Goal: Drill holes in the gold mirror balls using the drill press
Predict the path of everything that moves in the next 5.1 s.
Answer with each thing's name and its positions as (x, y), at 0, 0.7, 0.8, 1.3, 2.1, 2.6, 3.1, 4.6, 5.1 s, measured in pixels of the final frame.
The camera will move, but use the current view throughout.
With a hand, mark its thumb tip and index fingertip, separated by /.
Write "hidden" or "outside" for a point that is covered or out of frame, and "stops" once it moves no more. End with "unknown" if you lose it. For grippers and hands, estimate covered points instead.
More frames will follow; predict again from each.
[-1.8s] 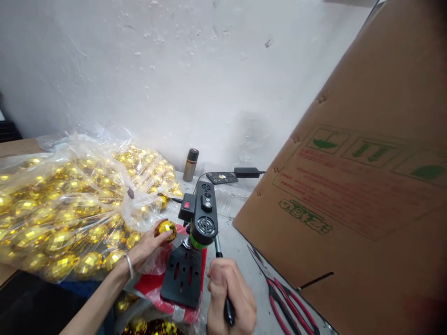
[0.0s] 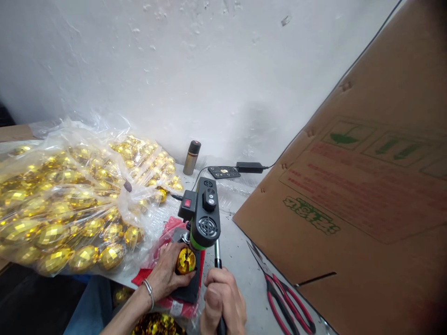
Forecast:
gold mirror ball: (185, 261) (186, 261) (187, 262) (188, 261) (177, 294) hidden hidden hidden hidden
gold mirror ball: hidden hidden hidden hidden hidden hidden (167, 226) (185, 263) (187, 263)
black-handled drill press lever: (219, 301) (218, 300) (218, 301) (213, 296) (231, 286) (231, 289) (232, 291) (221, 288) (220, 286)
left hand: (189, 272)/(189, 252) (190, 273)/(188, 252) (190, 272)/(188, 252) (191, 273)/(191, 252) (178, 306)/(178, 266) unknown
right hand: (215, 287)/(200, 299) (215, 291)/(199, 301) (211, 290)/(198, 299) (212, 294)/(195, 301) (225, 266)/(215, 289) unknown

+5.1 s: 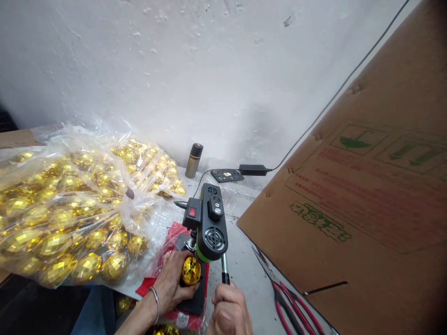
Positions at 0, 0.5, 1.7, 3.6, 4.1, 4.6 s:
gold mirror ball: (191, 271) (194, 265) (194, 265) (241, 312) outside outside
black-handled drill press lever: (227, 300) (232, 294) hidden (239, 303) stops
left hand: (191, 284)/(193, 260) outside/(131, 263) (185, 220)/(197, 208) unknown
right hand: (225, 306)/(210, 320) (231, 294)/(217, 318) unknown

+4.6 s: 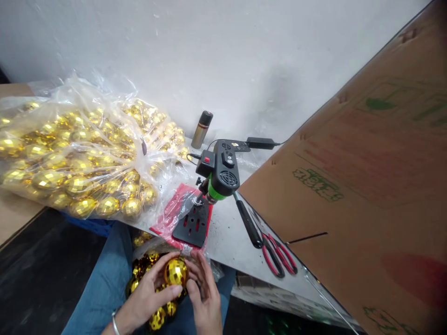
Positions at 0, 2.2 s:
left hand: (179, 285)/(181, 255) (165, 265)/(159, 253)
right hand: (185, 282)/(194, 254) (153, 311)/(164, 281)

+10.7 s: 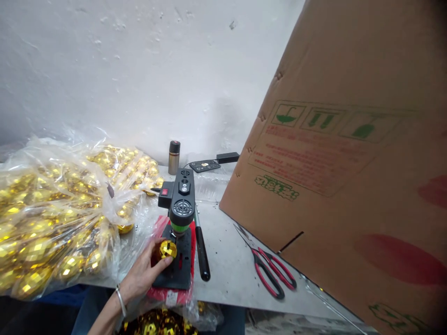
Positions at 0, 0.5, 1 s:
gold mirror ball: (167, 251) (172, 252) (177, 253)
left hand: (170, 256)/(168, 241) (175, 259)/(172, 241) (180, 263)/(179, 242)

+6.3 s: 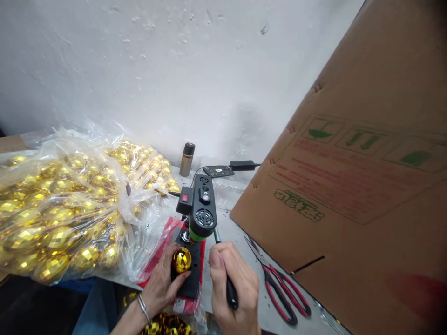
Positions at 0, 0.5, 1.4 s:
right hand: (217, 255)/(208, 276) (216, 256)/(207, 275) (220, 246)/(216, 270)

